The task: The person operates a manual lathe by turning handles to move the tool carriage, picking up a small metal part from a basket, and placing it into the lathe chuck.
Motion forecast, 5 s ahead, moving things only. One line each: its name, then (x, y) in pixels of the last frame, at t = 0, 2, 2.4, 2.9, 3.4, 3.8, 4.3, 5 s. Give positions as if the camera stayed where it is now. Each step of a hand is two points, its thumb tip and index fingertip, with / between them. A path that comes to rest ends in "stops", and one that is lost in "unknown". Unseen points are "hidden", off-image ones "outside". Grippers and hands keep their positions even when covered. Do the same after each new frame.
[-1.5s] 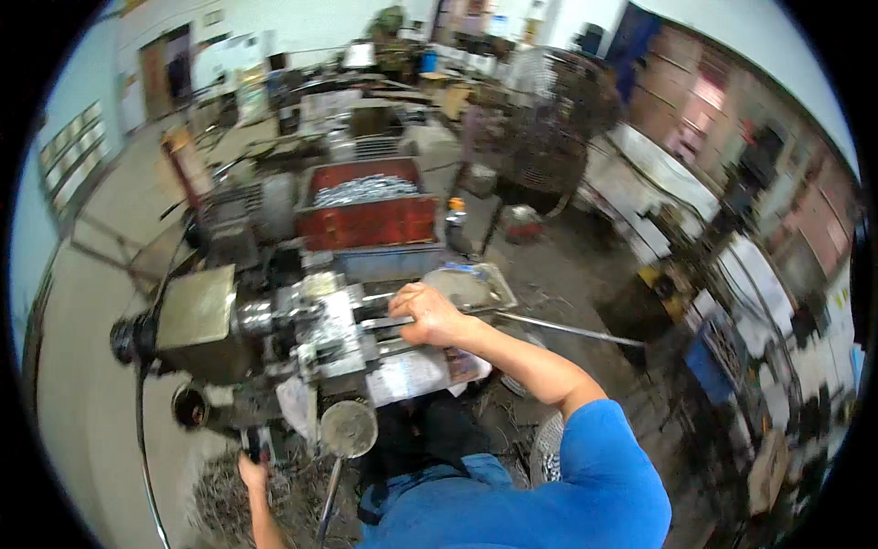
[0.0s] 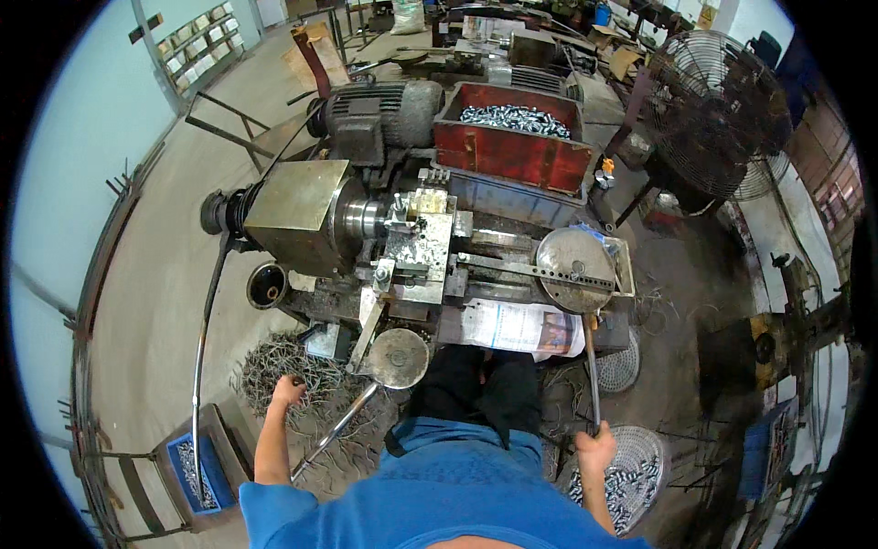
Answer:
long curved chuck lever: (200, 357) (219, 342) (237, 326) (233, 331) (229, 335) (228, 332) (225, 330) (219, 400)
long steel feed lever: (594, 384) (679, 364) stops
steel tool carriage: (418, 247) (437, 252) stops
left hand: (303, 387)/(301, 385) (237, 367)/(224, 372) (239, 352)/(237, 353) (234, 346)/(231, 346) (227, 352)/(224, 355) (226, 347)/(227, 352) (226, 344)/(225, 349) (261, 336)/(260, 322)
right hand: (585, 434)/(595, 430) (388, 242)/(392, 233) (446, 123)/(448, 112) (239, 221)/(244, 210) (437, 245)/(435, 226) (644, 438)/(649, 420) (610, 487)/(615, 480) (605, 414)/(604, 408)

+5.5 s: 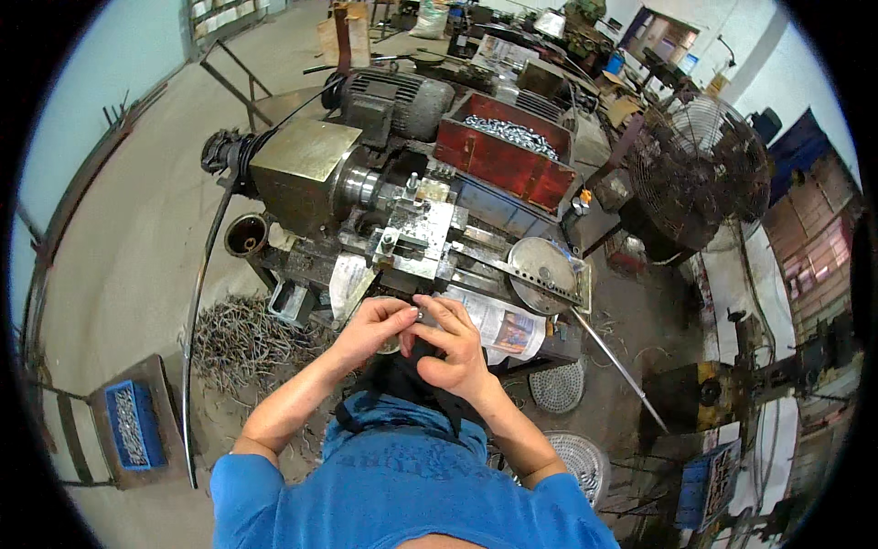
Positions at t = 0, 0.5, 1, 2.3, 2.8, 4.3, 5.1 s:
long curved chuck lever: (191, 323) (191, 323) (196, 309) (160, 299) (160, 299) (160, 299) (179, 278)
short black switch handle: hidden hidden hidden (284, 295) (247, 306) (273, 296) hidden
small metal part: (416, 313) (383, 289) (385, 190) stops
left hand: (412, 308)/(417, 331) (369, 291)/(363, 295) (203, 338)/(189, 319) (291, 312)/(282, 299) (251, 315)/(248, 305) (282, 302)/(270, 298) (191, 252)/(186, 249)
right hand: (427, 354)/(417, 327) (413, 322)/(397, 300) (394, 212)/(391, 203) (506, 271)/(501, 251) (619, 385)/(627, 374) (569, 375)/(586, 354) (396, 214)/(395, 202)

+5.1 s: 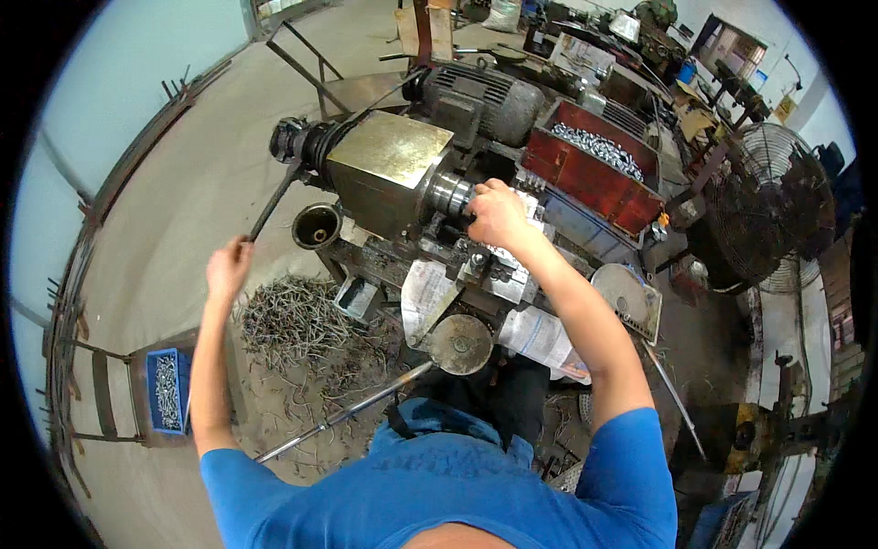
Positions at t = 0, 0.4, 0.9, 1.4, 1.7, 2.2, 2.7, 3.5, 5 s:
long curved chuck lever: (236, 268) (261, 282) (262, 278) (242, 257) (244, 251) (247, 250) (259, 314) (259, 314) (198, 282)
small metal part: hidden hidden hidden hidden hidden hidden (542, 367) (480, 313) (477, 202)
left hand: (251, 246)/(246, 241) (273, 306)/(254, 303) (269, 296)/(264, 298) (256, 279)/(255, 279) (257, 275)/(254, 277) (258, 276)/(255, 276) (485, 327)/(486, 327) (483, 314)/(469, 332) (221, 270)/(211, 259)
right hand: (480, 227)/(479, 214) (466, 224)/(469, 216) (584, 196)/(581, 160) (623, 471)/(627, 461) (582, 510)/(586, 506) (579, 513)/(584, 509) (552, 418)/(550, 380) (494, 351)/(478, 327) (485, 230)/(476, 213)

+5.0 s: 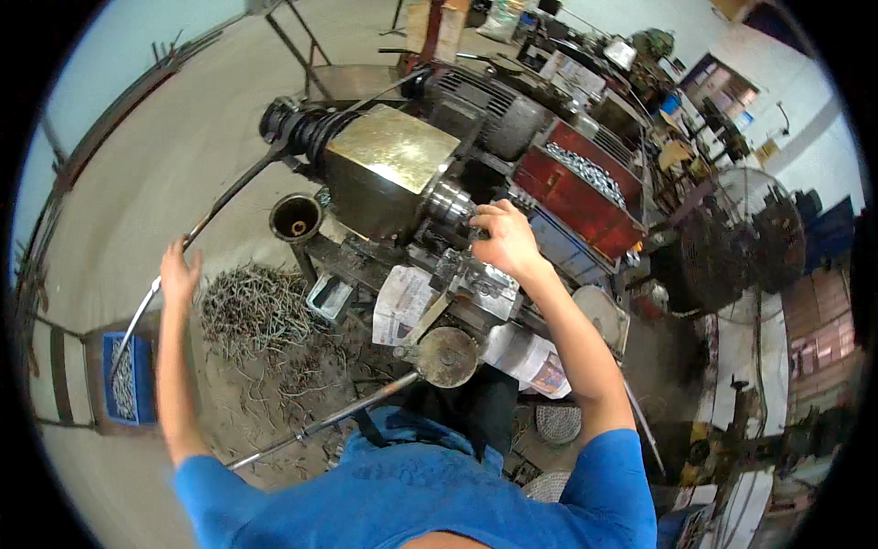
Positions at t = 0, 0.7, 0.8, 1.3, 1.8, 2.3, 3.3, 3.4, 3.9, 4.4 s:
long curved chuck lever: (169, 264) (194, 272) (194, 272) (194, 272) (194, 272) (194, 272) (227, 275) (236, 269) (243, 265) (225, 231)
long steel feed lever: (643, 419) (635, 413) (633, 417) (570, 429) (582, 427) (635, 424) stops
short black switch handle: hidden (301, 284) (280, 296) (261, 328) (274, 310) (316, 287) hidden hidden hidden hidden
steel tool carriage: (491, 279) (472, 255) (471, 256) (482, 254) (483, 258) (503, 268) stops
round crank disc with link bar: (598, 320) (582, 323) (581, 324) (595, 327) (591, 326) (598, 324) stops
left hand: (193, 253)/(184, 238) (293, 296)/(286, 289) (283, 308)/(274, 303) (259, 342)/(261, 340) (275, 323)/(277, 323) (323, 292)/(306, 297) (244, 293)/(222, 277) (247, 296)/(226, 283) (251, 276)/(243, 279) (231, 258)/(225, 261)
right hand: (483, 245)/(476, 227) (623, 423)/(636, 409) (627, 428)/(638, 421) (546, 469)/(556, 466) (571, 466)/(585, 461) (584, 431)/(600, 417) (461, 235)/(462, 228) (463, 233)/(464, 228) (543, 222)/(547, 178) (605, 459)/(612, 448)

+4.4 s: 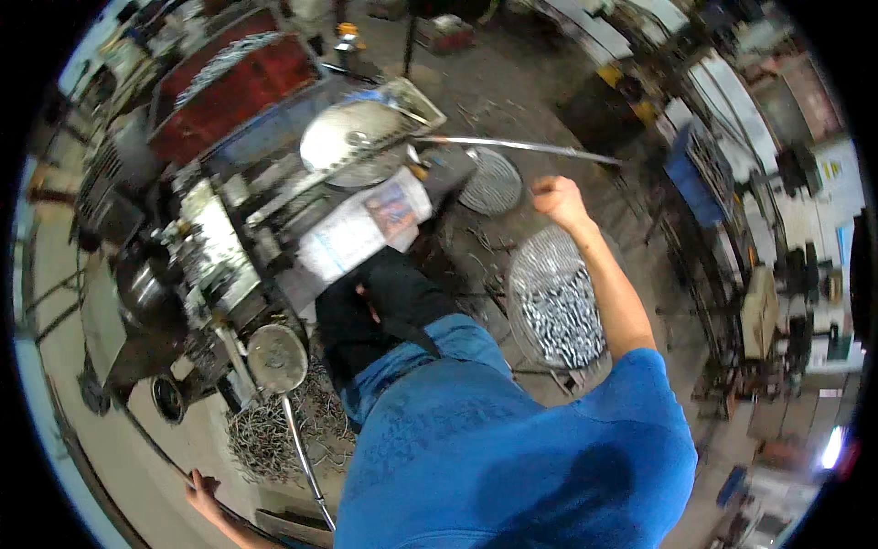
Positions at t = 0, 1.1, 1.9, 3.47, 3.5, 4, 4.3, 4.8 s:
long curved chuck lever: (173, 467) (174, 463) (205, 509) (205, 509) (205, 509) (208, 481) (207, 491) (202, 506)
small metal part: hidden hidden (276, 342) (174, 298) (173, 280) (175, 261) (178, 257) (170, 266)
left hand: (192, 469)/(195, 473) (193, 468)/(197, 472) (279, 349)/(283, 354) (172, 416)/(173, 405) (167, 428)/(166, 417) (230, 484)/(216, 488) (223, 510)/(215, 510) (198, 451)/(195, 452)
right hand: (539, 207)/(534, 191) (551, 302)/(552, 297) (323, 369)/(306, 358) (206, 298)/(193, 293) (201, 283)/(192, 276) (194, 268)/(189, 262) (195, 265)/(191, 259) (211, 267)/(189, 261)

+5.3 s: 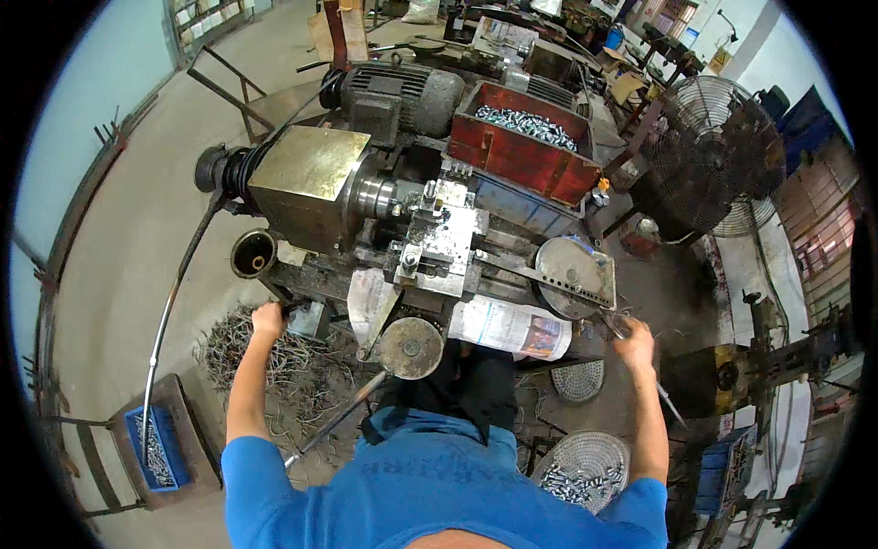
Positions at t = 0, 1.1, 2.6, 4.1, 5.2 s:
long curved chuck lever: (165, 318) (165, 318) (178, 335) (192, 273) (221, 229)
long steel feed lever: (645, 360) (566, 391) (644, 368) stops
short black switch handle: (285, 310) (267, 360) hidden hidden hidden
steel tool carriage: (440, 239) (413, 237) (449, 242) stops
left hand: (282, 319)/(279, 312) (272, 370)/(271, 369) (172, 299)/(166, 305) (206, 300)/(207, 302) (223, 307)/(217, 308)
right hand: (619, 340)/(625, 318) (555, 446)/(568, 441) (407, 222)/(407, 211) (602, 454)/(613, 438) (560, 480)/(566, 476)

